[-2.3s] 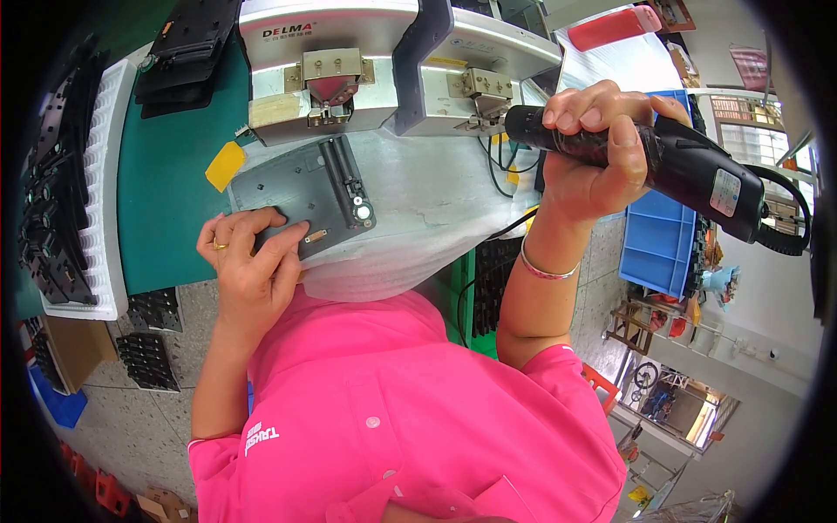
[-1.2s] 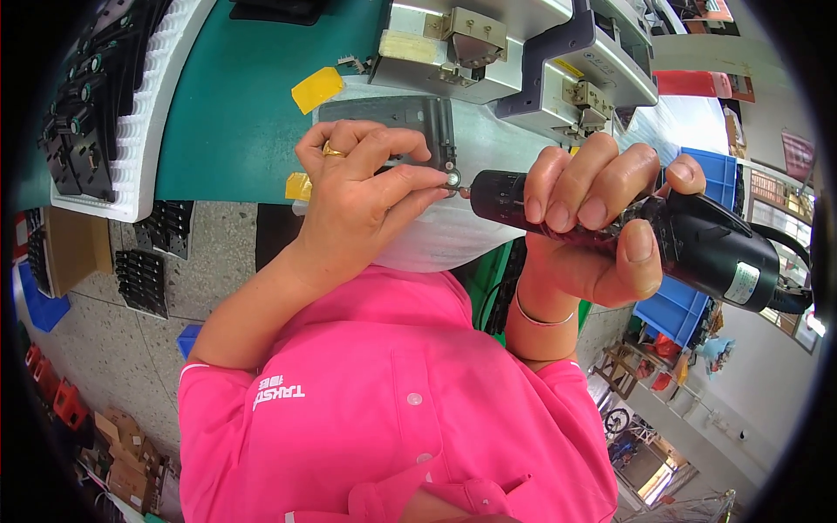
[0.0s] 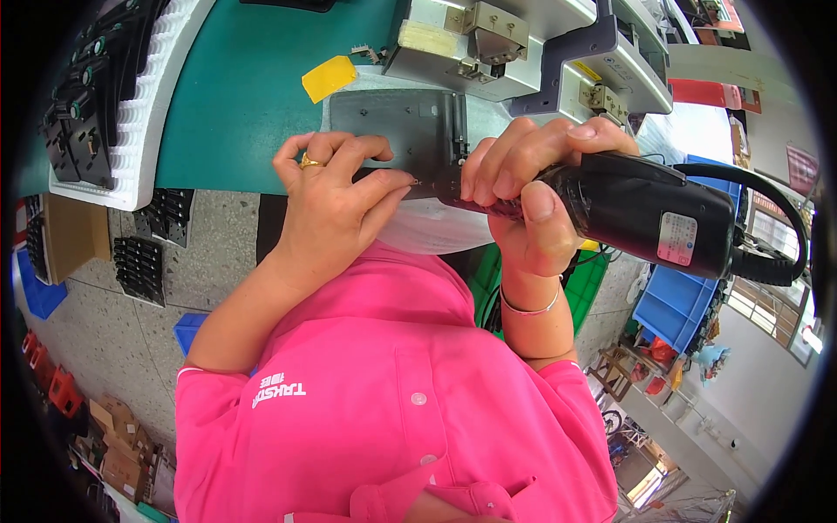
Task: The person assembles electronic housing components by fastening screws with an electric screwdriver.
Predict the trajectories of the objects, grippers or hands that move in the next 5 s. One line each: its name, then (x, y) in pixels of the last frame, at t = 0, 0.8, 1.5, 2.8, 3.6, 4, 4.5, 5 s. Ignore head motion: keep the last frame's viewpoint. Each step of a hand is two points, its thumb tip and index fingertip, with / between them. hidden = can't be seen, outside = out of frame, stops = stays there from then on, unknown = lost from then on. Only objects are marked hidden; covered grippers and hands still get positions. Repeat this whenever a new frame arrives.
black electric screwdriver: (595, 205) (566, 210) (712, 238) (720, 202) (721, 194) (605, 222) (557, 206) (539, 203)
black housing plate: (395, 144) (392, 138) (418, 141) hidden (414, 141) (413, 142) stops
right hand: (517, 183)/(585, 125) (416, 170)/(477, 137) (715, 205)/(744, 204) (702, 151)/(737, 154) (705, 155)/(734, 143) (568, 199)/(631, 138) (490, 179)/(569, 120) (452, 174)/(535, 128)

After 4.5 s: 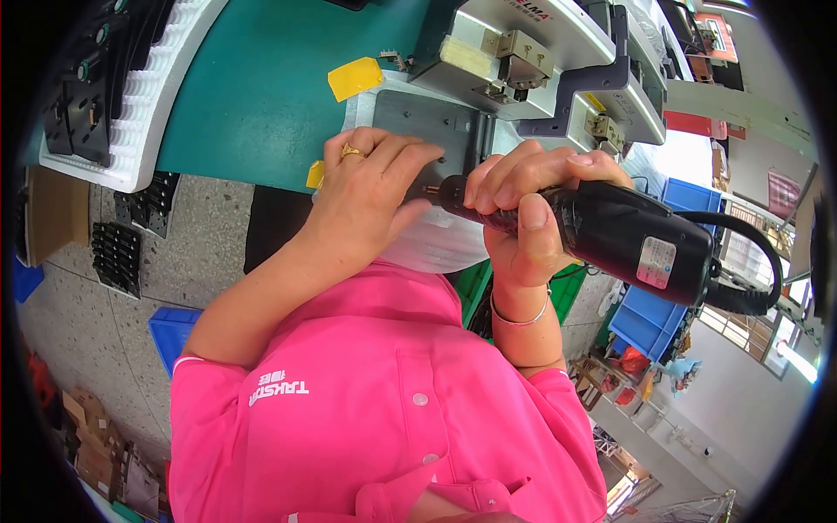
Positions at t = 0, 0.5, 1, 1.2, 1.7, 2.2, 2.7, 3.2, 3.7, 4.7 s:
black electric screwdriver: (578, 225) (565, 222) (545, 248) (567, 245) (634, 252) (629, 246) (629, 243) (617, 227) (614, 223) (604, 238)
black housing plate: (429, 146) (426, 148) (423, 148) (420, 151) (335, 154) outside outside outside stops
left hand: (413, 208)/(439, 153) (414, 205)/(436, 155) (402, 202)/(425, 116) (400, 207)/(421, 122) (308, 236)/(300, 148) outside outside outside unknown
right hand: (524, 197)/(592, 152) (493, 190)/(564, 156) (446, 204)/(517, 191) (487, 211)/(555, 189) (630, 238)/(656, 211) (621, 232)/(643, 205) (614, 226)/(639, 199) (606, 210)/(628, 184) (601, 206)/(624, 181) (592, 211)/(621, 194)

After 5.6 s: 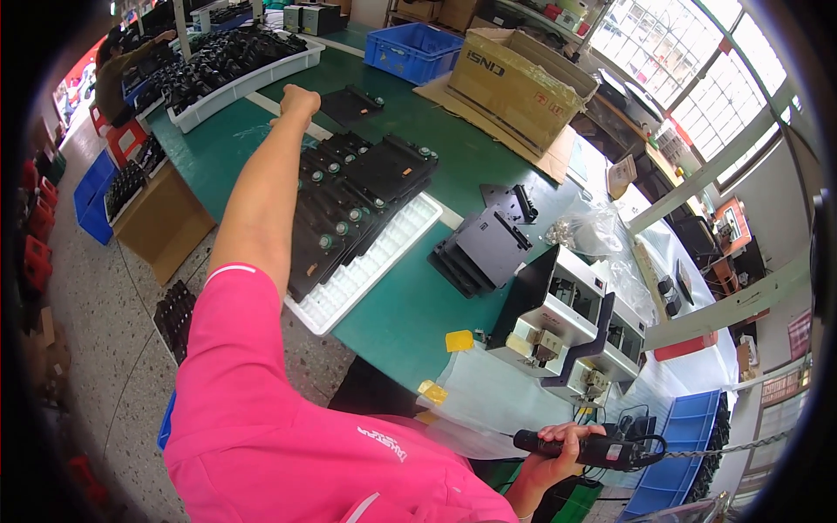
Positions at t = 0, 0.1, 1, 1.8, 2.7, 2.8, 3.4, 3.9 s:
black electric screwdriver: (579, 447) (586, 444) (626, 389) (618, 358) (584, 415) stops
black housing plate: (348, 105) (338, 100) (465, 413) (467, 387) stops
left hand: (307, 104)/(291, 93) (298, 96)/(282, 85) (442, 374)/(449, 342) (446, 349)/(458, 330) (479, 419)/(493, 415) stops
right hand: (574, 432)/(596, 420) (583, 427)/(604, 415) (623, 369)/(653, 352) (589, 339)/(620, 315) (570, 403)/(600, 382) (570, 403)/(600, 382) (570, 405)/(600, 383) (573, 409)/(603, 387)

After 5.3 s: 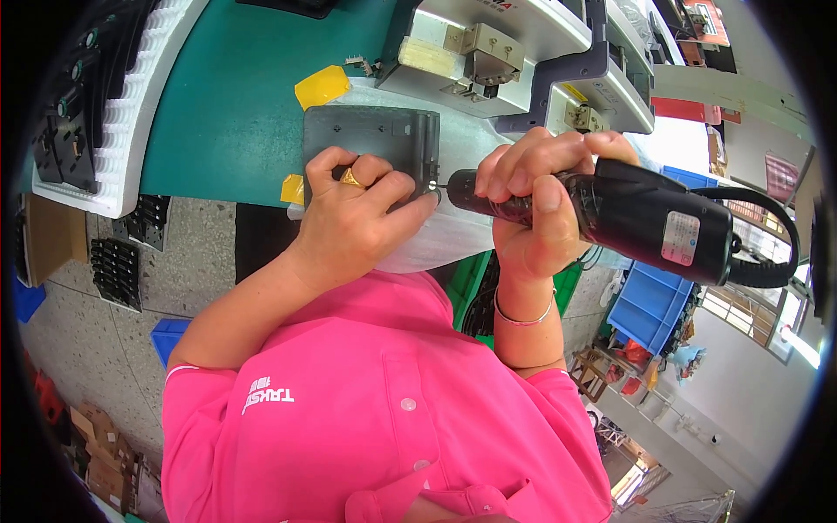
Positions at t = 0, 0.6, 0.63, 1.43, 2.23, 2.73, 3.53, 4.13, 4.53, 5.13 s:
black electric screwdriver: (591, 212) (601, 207) (614, 213) (674, 142) (613, 262) (595, 251) (578, 300) (688, 237) (686, 225) (680, 236)
black housing plate: (371, 154) (372, 155) (373, 154) (377, 147) (376, 146) (376, 150) (376, 146) (396, 148) stops
left hand: (411, 214)/(423, 208) (414, 210)/(427, 203) (414, 210)/(425, 203) (415, 201)/(425, 199) (404, 196)/(428, 193) (399, 194)/(431, 194) (393, 196)/(427, 190) (409, 195)/(439, 194) (407, 195)/(440, 194) (373, 213)/(397, 191)
right hand: (535, 174)/(599, 134) (565, 171)/(624, 137) (590, 180)/(642, 143) (653, 82)/(707, 84) (603, 248)/(653, 197) (572, 229)/(629, 186) (525, 276)/(592, 240) (690, 206)/(721, 208) (682, 188)/(716, 190) (692, 220)/(726, 197)

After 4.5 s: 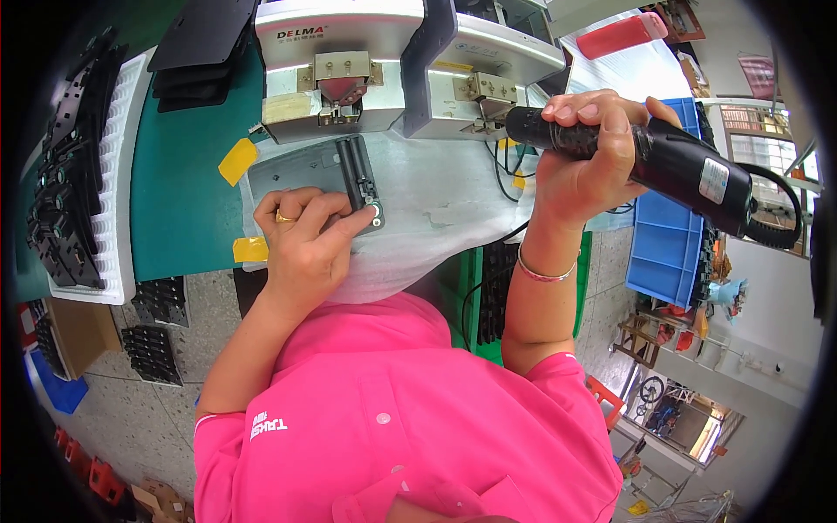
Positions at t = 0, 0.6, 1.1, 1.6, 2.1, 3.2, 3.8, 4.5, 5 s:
black electric screwdriver: (634, 153) (622, 168) (458, 209) (439, 207) (416, 221) (647, 181) (640, 148) (624, 117) (430, 221)
black housing plate: (315, 190) (315, 195) (313, 196) (313, 196) (313, 197) (333, 192) stops
left hand: (342, 227)/(367, 217) (317, 253)/(325, 228) (324, 241)/(323, 234) (326, 237)/(324, 233) (331, 239)/(324, 232) (339, 244)/(337, 231) (337, 243)/(337, 229) (333, 251)/(324, 224) (341, 248)/(327, 207)
right hand: (606, 111)/(658, 96) (627, 142)/(664, 95) (377, 202)/(437, 126) (357, 202)/(415, 129) (329, 218)/(366, 127) (643, 147)/(684, 131) (608, 106)/(653, 85) (587, 89)/(624, 54) (359, 223)/(425, 135)

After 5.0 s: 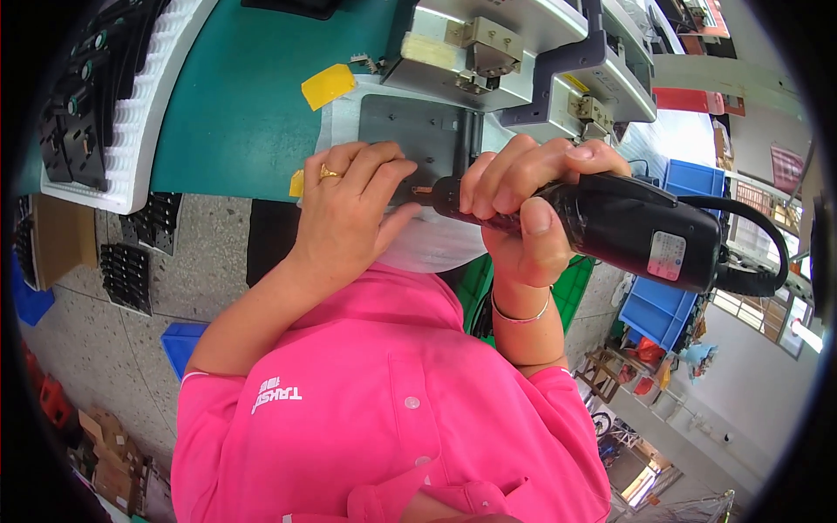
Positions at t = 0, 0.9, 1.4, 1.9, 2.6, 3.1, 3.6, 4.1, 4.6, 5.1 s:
black electric screwdriver: (582, 220) (547, 214) (622, 250) (616, 245) (606, 232) (596, 221) (597, 219) (594, 213) (643, 223) (667, 142)
black housing plate: (417, 149) (413, 143) (414, 169) (300, 119) outside outside outside stops
left hand: (403, 212)/(410, 166) (402, 211)/(411, 160) (387, 225)/(392, 146) (302, 229)/(242, 123) outside outside unknown
right hand: (520, 200)/(587, 145) (467, 176)/(534, 154) (621, 246)/(663, 185) (606, 243)/(638, 200) (583, 221)/(616, 182) (575, 205)/(606, 174) (576, 208)/(607, 166) (578, 200)/(602, 165) (641, 214)/(671, 171) (652, 96)/(691, 80)

